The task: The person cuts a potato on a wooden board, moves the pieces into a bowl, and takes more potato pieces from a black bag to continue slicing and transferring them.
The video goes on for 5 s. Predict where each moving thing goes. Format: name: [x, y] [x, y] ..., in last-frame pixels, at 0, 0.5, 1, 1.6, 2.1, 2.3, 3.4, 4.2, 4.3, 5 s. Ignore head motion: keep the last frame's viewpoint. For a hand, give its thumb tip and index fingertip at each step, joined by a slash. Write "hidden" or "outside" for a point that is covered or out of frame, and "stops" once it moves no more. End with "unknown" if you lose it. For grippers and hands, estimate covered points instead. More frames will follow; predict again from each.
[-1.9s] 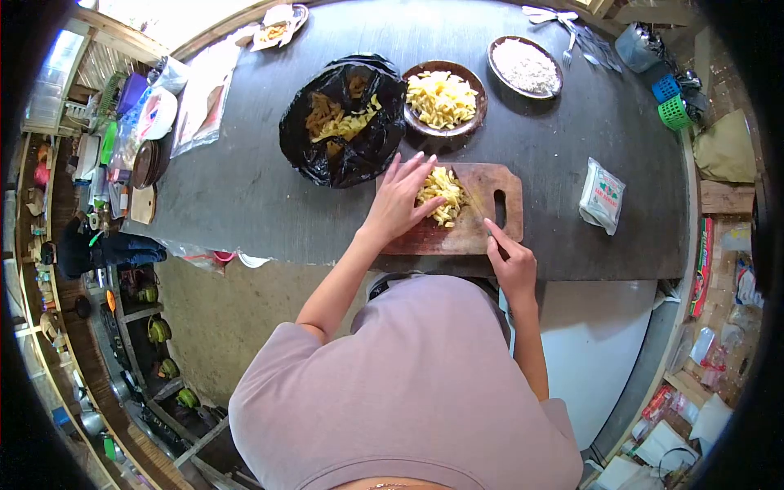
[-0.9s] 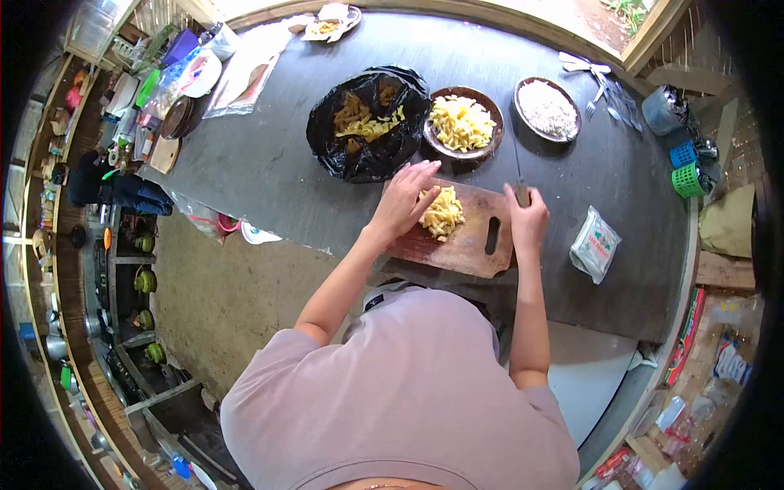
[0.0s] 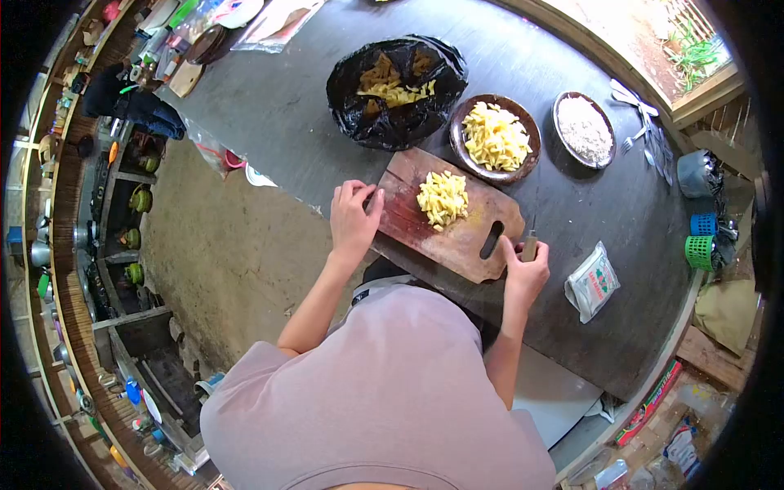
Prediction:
wooden cutting board: [446, 216] [446, 221] [445, 216] [450, 186] [445, 182] [445, 180] [454, 175] [457, 172] [455, 174] [425, 198]
kitchen knife: [533, 229] [531, 232] [526, 243] [491, 237] [503, 202] [507, 191] [485, 188] [511, 167] [513, 167] [532, 166]
pile of chopped potato: [443, 198] [445, 209] [448, 206] [453, 166] [453, 158] [456, 152] [468, 144] hidden hidden hidden
left hand: [381, 192]/[371, 186] [380, 199]/[374, 196] [378, 195]/[374, 181] [376, 142]/[378, 132] [377, 140]/[377, 132] [377, 136]/[378, 129] [395, 118]/[395, 111] [400, 109]/[403, 103] [398, 110]/[402, 104] [355, 156]/[360, 145]
right hand: [504, 235]/[525, 242] [500, 247]/[525, 253] [503, 255]/[525, 256] [512, 257]/[526, 244] [523, 222]/[532, 213] [530, 211]/[538, 202] [507, 209]/[516, 202] [527, 188]/[535, 184] [529, 187]/[537, 184] [546, 188]/[552, 188]

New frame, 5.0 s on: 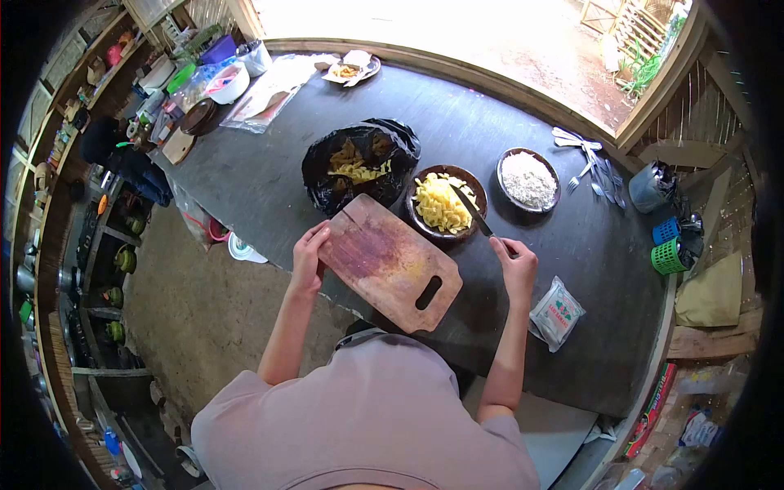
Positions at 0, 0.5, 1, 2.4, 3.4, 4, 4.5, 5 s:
wooden cutting board: [388, 262] [392, 275] [410, 274] stops
kitchen knife: [479, 220] [492, 221] [477, 256] [405, 227] [427, 297] [411, 323] [417, 322] [414, 330]
left hand: [326, 226]/[330, 218] [327, 252]/[329, 243] [348, 257]/[344, 254] [351, 187]/[343, 176] [395, 281]/[400, 269] [402, 285]/[406, 274] stops
right hand: [493, 237]/[500, 238] [499, 234]/[508, 236] [479, 277]/[477, 282] [401, 247]/[414, 244] [417, 320]/[433, 309] [405, 348]/[417, 328] [413, 346]/[424, 326] [411, 349]/[418, 330]

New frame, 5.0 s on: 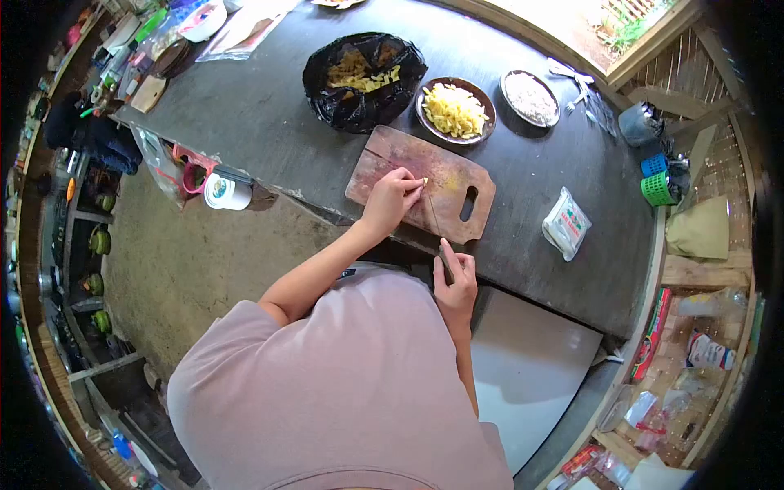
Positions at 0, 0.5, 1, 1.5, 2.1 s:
right hand: [438, 257]/[445, 234] [434, 252]/[438, 230] [439, 271]/[443, 250] [435, 259]/[442, 238] [432, 243]/[437, 222]

